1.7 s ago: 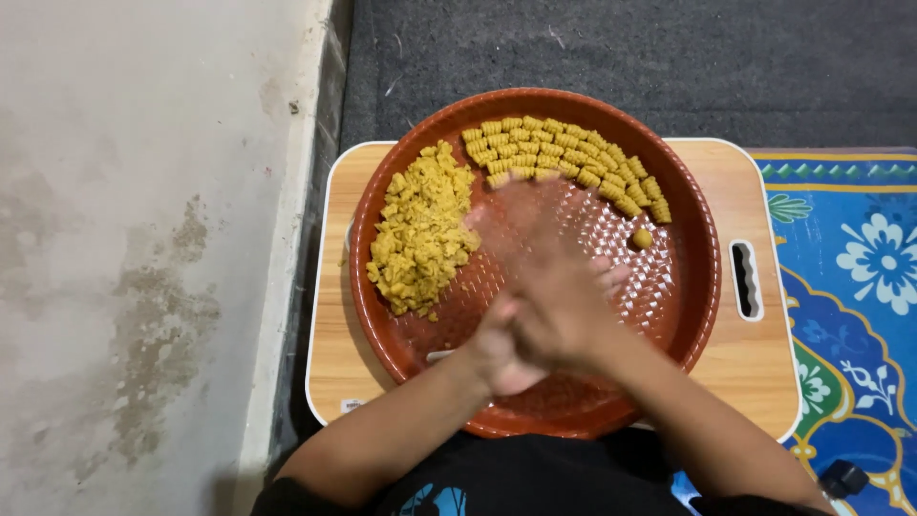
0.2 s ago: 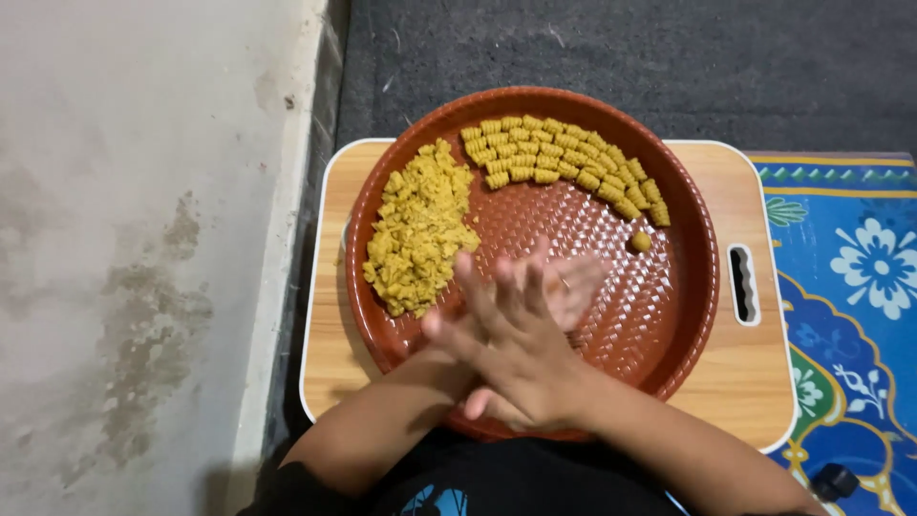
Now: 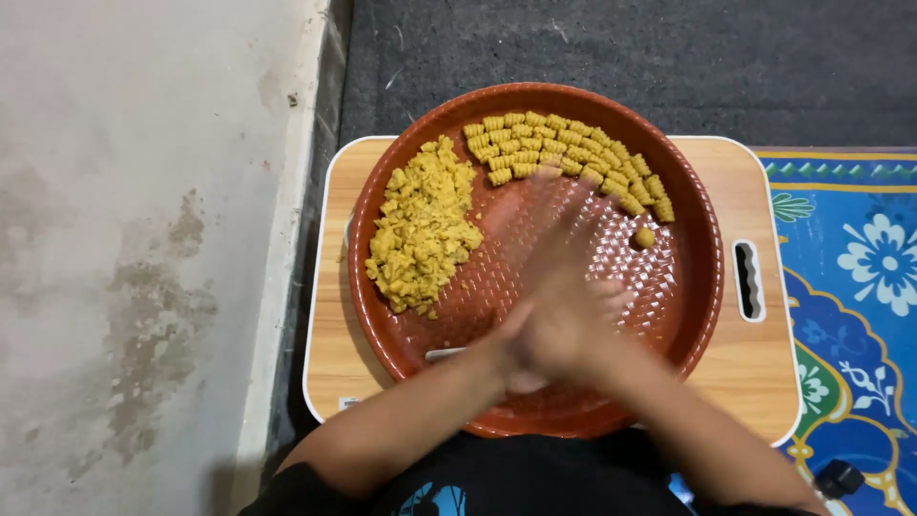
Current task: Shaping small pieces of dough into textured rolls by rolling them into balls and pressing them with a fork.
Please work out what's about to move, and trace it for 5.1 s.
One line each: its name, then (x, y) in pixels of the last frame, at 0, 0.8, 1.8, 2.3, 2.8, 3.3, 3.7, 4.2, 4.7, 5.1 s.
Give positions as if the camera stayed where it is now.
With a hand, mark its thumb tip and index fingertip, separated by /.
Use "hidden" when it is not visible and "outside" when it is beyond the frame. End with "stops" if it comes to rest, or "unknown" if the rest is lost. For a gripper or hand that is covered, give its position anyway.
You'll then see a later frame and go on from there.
yellow dough ball: hidden hidden hidden hidden (484, 229) (474, 250) (455, 257) hidden hidden hidden
left hand: (526, 267)/(591, 266) (556, 268)/(588, 275) (412, 205)/(427, 190) (425, 232)/(439, 229) (429, 235)/(444, 236) (427, 239)/(445, 239) (434, 224)/(473, 210) (458, 276)/(560, 219) (514, 205)/(591, 221) (555, 254)/(607, 251)
right hand: (510, 303)/(501, 215) (530, 312)/(506, 237) (546, 244)/(540, 220) (478, 248)/(476, 231) (490, 228)/(489, 224) (487, 266)/(486, 253) (474, 250)/(472, 248) (439, 313)/(412, 265) (456, 362)/(422, 293) (497, 319)/(468, 236)

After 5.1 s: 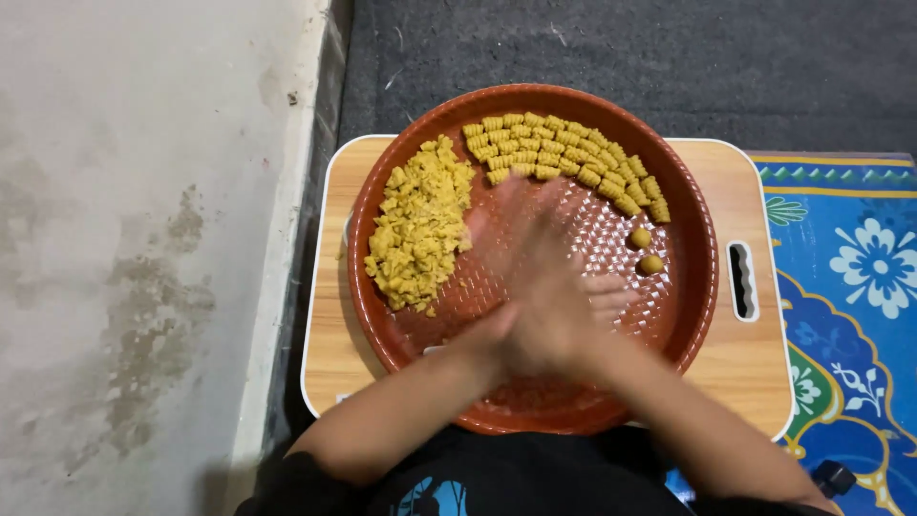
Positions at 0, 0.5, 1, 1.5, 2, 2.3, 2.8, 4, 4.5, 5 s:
left hand: (553, 250)/(604, 248) (537, 259)/(591, 270) (549, 284)/(581, 234) (400, 228)/(469, 184) (376, 239)/(407, 233) (381, 244)/(410, 240) (440, 219)/(460, 195) (537, 266)/(593, 269) (548, 259)/(581, 258) (533, 248)/(578, 244)
right hand: (495, 314)/(466, 232) (490, 317)/(485, 236) (532, 292)/(524, 226) (891, 309)/(910, 162) (470, 251)/(454, 209) (464, 246)/(455, 226) (484, 240)/(477, 234) (479, 355)/(460, 278) (480, 367)/(449, 293) (488, 350)/(484, 323)

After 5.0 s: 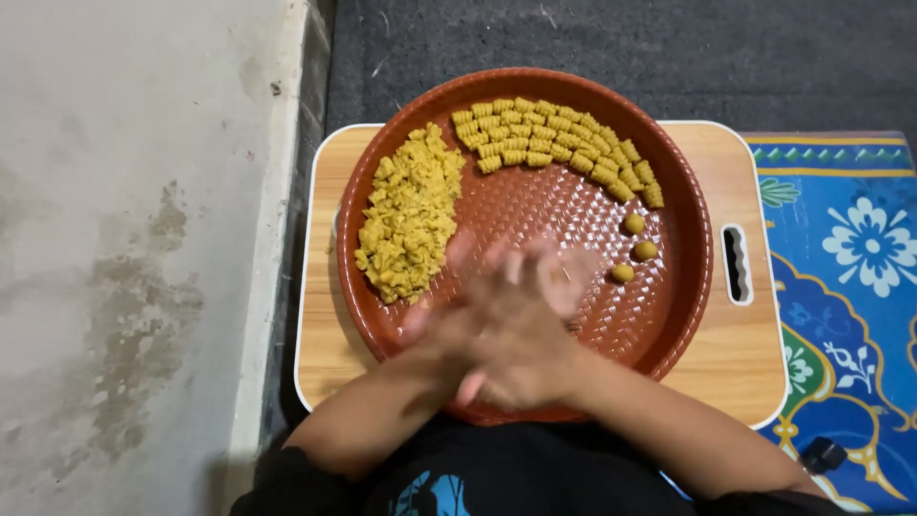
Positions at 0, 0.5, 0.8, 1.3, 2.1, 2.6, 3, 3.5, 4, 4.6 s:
metal fork: (503, 332) (503, 332) (503, 332) (503, 332) (503, 332) (503, 332) (503, 332) (506, 334) (494, 286) (493, 274)
small yellow dough piece: hidden hidden (536, 232) (530, 238) (540, 222) (535, 227) (531, 218) (566, 208) (590, 205) (536, 246)
left hand: (527, 241)/(572, 237) (542, 209)/(520, 167) (551, 235)/(557, 197) (536, 249)/(536, 230) (535, 228)/(531, 211) (532, 229)/(535, 222) (528, 225)/(529, 221) (488, 350)/(479, 325) (476, 295)/(493, 296) (482, 277)/(501, 287)
right hand: (483, 344)/(478, 318) (561, 201)/(520, 198) (556, 221)/(538, 217) (539, 232)/(533, 217) (536, 232)/(542, 216) (531, 234)/(536, 217) (534, 229)/(536, 223) (572, 212)/(572, 194) (592, 213)/(591, 189) (545, 239)/(541, 240)

